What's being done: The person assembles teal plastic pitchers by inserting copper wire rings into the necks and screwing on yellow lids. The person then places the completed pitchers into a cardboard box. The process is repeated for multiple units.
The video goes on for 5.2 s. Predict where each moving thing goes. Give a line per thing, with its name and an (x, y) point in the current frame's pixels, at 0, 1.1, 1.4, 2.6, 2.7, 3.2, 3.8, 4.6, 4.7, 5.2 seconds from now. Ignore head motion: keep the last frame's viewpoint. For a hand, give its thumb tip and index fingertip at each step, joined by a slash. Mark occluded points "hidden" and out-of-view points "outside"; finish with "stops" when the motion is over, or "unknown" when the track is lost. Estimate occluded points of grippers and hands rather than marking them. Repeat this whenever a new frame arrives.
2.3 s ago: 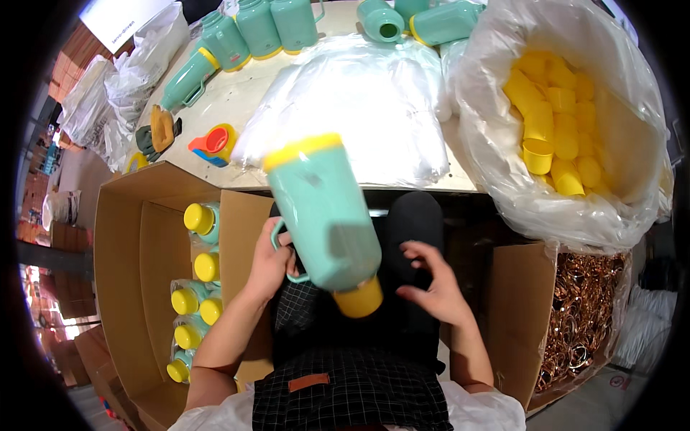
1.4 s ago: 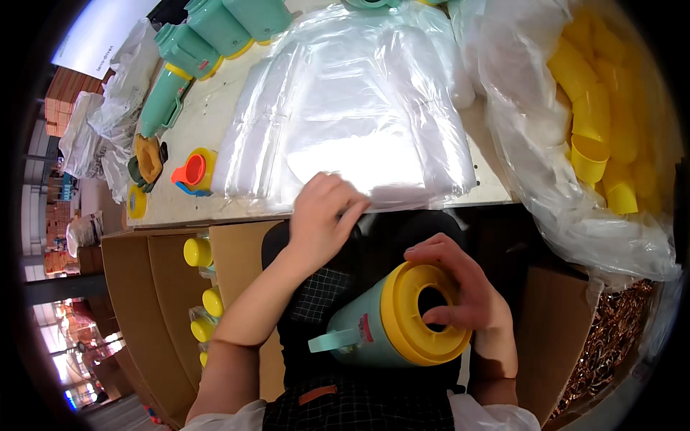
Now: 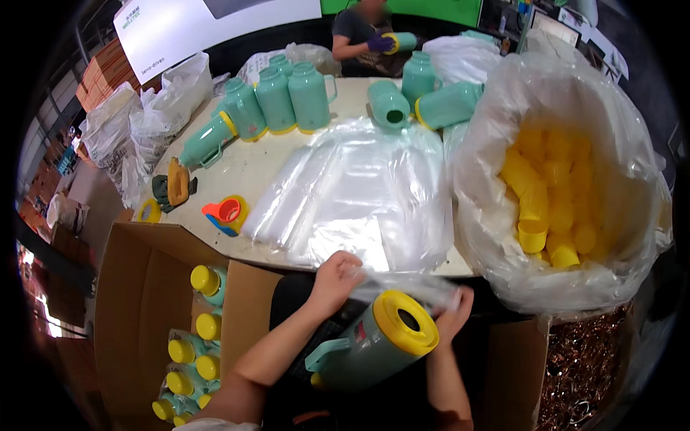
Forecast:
teal pitcher with yellow lid: (372, 345) (197, 312) (189, 317) stops
teal pitcher with yellow base: (447, 106) (447, 106) (447, 106) (447, 106) (447, 106) (447, 106) (458, 109) (343, 363) (343, 362) (318, 353)
clear plastic bag: (401, 287) (203, 319) (200, 323) hidden hidden hidden hidden hidden hidden hidden
left hand: (360, 289)/(357, 268) (198, 328)/(205, 328) (202, 342)/(189, 334) (282, 409)/(281, 401) (282, 409)/(281, 400) (294, 384)/(292, 375) (295, 348)/(294, 340) (329, 285)/(372, 263) (336, 298)/(369, 281) (315, 291)/(328, 275)
right hand: (454, 293)/(449, 298) (264, 373)/(247, 341) (446, 389)/(443, 391) (450, 407)/(449, 408) (449, 407)/(449, 407) (461, 392)/(462, 393) (476, 91)/(496, 92) (382, 315)/(388, 312) (422, 335)/(427, 330) (571, 343)/(571, 340)

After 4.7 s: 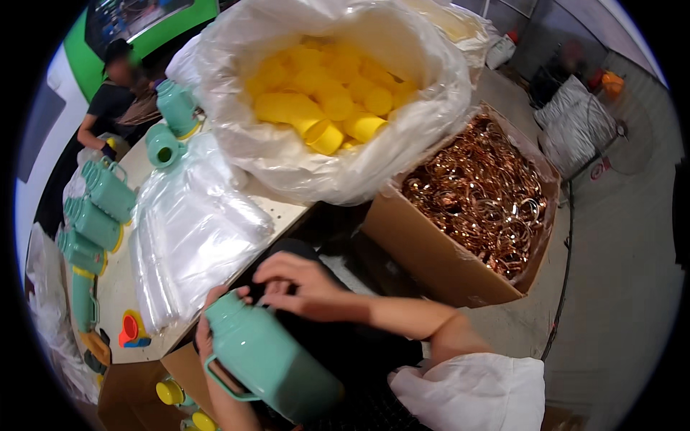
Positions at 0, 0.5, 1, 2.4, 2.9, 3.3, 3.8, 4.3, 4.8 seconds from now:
teal pitcher with yellow base: (270, 358) (252, 368) (274, 353) (272, 365) (273, 363) (277, 364) (254, 327) (248, 313) (217, 308)
yellow cup-shaped lid: hidden hidden hidden hidden hidden hidden (278, 142) (302, 140) (272, 302)
copper ring: hidden hidden (315, 216) (258, 361) (261, 357) (269, 365) (263, 352) (289, 312) (255, 316)
left hand: (198, 321)/(217, 288) (189, 328)/(197, 310) (207, 309)/(216, 294) (243, 371)/(220, 337) (245, 368)/(228, 333) (228, 345)/(236, 329) (242, 351)/(259, 334) (246, 342)/(241, 333) (215, 344)/(213, 339)
right hand: (270, 291)/(270, 285) (448, 178)/(447, 175) (326, 219)/(323, 218) (259, 333)/(246, 318) (271, 335)/(256, 315) (239, 327)/(226, 321) (284, 359)/(258, 321) (300, 173)/(297, 166) (292, 302)/(276, 256)

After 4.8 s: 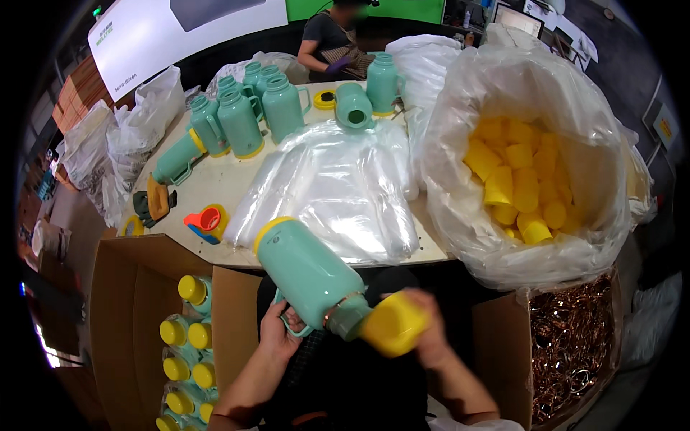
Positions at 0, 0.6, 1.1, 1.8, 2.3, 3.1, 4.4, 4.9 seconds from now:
teal pitcher with yellow base: (310, 276) (391, 339) (366, 332) (362, 328) (362, 328) (225, 315) hidden (179, 294)
yellow cup-shaped lid: (394, 324) hidden hidden hidden hidden (248, 378) hidden hidden
clear plastic bag: hidden hidden (342, 213) (364, 223) (391, 259) (204, 310) hidden (169, 292)
left hand: (284, 301)/(287, 297) (362, 334)/(373, 315) (341, 266)/(339, 264) (362, 248)/(365, 254) (335, 270)/(338, 268) (245, 374)/(228, 359) (169, 221)/(152, 209) (166, 301)/(162, 299)
right hand: (396, 330)/(412, 286) (394, 315)/(378, 302) (379, 306)/(371, 295) (370, 264)/(376, 259) (433, 253)/(435, 253) (279, 387)/(270, 344) (289, 282)/(291, 275) (260, 290)/(254, 284)

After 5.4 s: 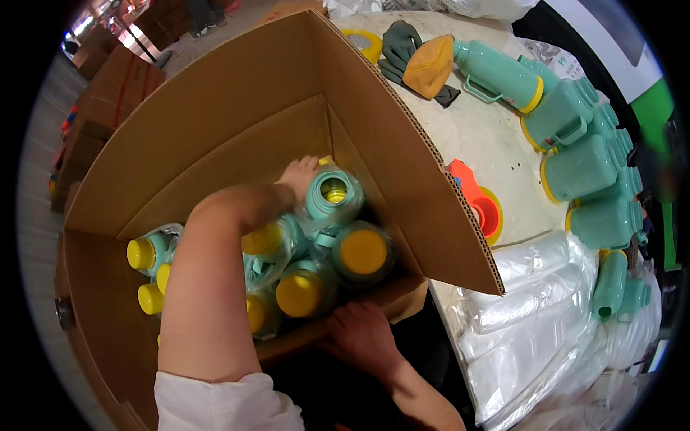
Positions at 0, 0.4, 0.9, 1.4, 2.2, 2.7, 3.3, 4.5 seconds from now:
teal pitcher with yellow base: (332, 201) (332, 201) (331, 207) hidden hidden hidden hidden (334, 225)
teal pitcher with yellow base: (609, 283) (609, 283) (609, 283) (609, 283) outside outside outside outside
yellow cup-shaped lid: (326, 163) (326, 172) (329, 192) hidden hidden hidden hidden (338, 209)
large open cardboard box: (259, 210) (274, 213) (247, 244) (387, 355) stops
left hand: (314, 189)/(316, 174) (322, 177)/(319, 164) (316, 242)/(333, 203) (543, 374)/(568, 371) outside outside/(487, 425) outside/(466, 409) outside/(453, 429)
right hand: (326, 345)/(336, 330) (325, 349)/(330, 332) (319, 338)/(328, 329) (451, 397)/(455, 399) outside/(518, 424) outside outside outside

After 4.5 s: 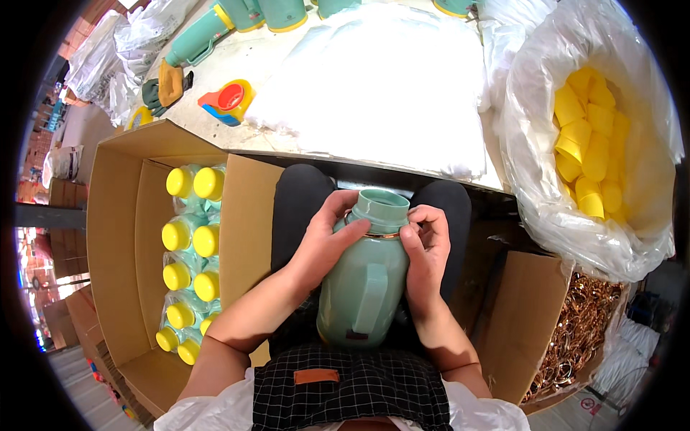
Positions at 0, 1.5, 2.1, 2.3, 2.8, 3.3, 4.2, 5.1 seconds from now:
teal pitcher with yellow base: (364, 272) (357, 221) (373, 177) (368, 163) (411, 261) (414, 262) (409, 254) (328, 219)
yellow cup-shaped lid: hidden (584, 138) (574, 194) (503, 236) hidden hidden hidden hidden
copper ring: (377, 230) (366, 279) (391, 236) (397, 202) hidden hidden hidden hidden
clear plastic bag: hidden hidden hidden hidden hidden (388, 109) (428, 166) (320, 199)
left hand: (367, 223)/(365, 199) (332, 261)/(335, 228) (347, 216)/(346, 186) (342, 205)/(339, 178) (369, 279)/(384, 252) (349, 177)/(355, 165) (426, 159)/(426, 173) (300, 279)/(289, 258)
right hand: (402, 230)/(413, 226) (536, 188)/(564, 182) (569, 194)/(582, 195) (502, 247)/(511, 202) (454, 238)/(447, 196) (447, 247)/(448, 210) (442, 181)/(441, 175) (345, 296)/(355, 263)

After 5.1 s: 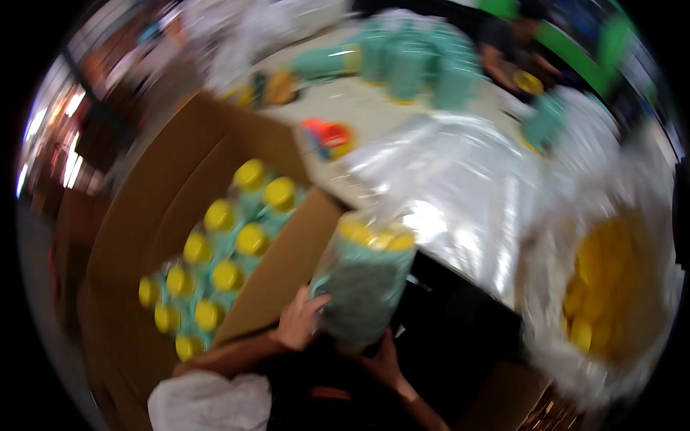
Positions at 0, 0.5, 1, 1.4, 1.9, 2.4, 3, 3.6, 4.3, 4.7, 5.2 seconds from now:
teal pitcher with yellow base: (364, 282) (173, 251) (171, 261) stops
teal pitcher with yellow base: (544, 122) (544, 122) (544, 122) (544, 122) (533, 116) (534, 192) (400, 366) (399, 342) (383, 327) stops
yellow cup-shaped lid: hidden (161, 231) (167, 261) stops
copper ring: hidden hidden hidden hidden hidden hidden hidden (522, 399) (541, 320) (411, 285) (401, 305)
clear plastic bag: (367, 264) (174, 255) (174, 257) hidden hidden hidden hidden hidden hidden hidden hidden
left hand: (319, 320)/(322, 299) (159, 263)/(163, 266) (152, 257)/(141, 251) (355, 281)/(365, 256) (362, 276)/(366, 261) (356, 251)/(351, 225) (391, 289)/(442, 257) (427, 290)/(434, 260) (413, 288)/(423, 272) (405, 281)/(420, 265) (392, 300)/(411, 271)
right hand: (350, 350)/(369, 327) (260, 330)/(253, 290) (421, 340)/(426, 330) (522, 155)/(527, 146) (541, 110)/(548, 107) (587, 211)/(588, 228) (462, 375)/(465, 374) (520, 394)/(517, 400) (546, 334)/(555, 322) (432, 281)/(425, 281) (418, 310)/(426, 302)

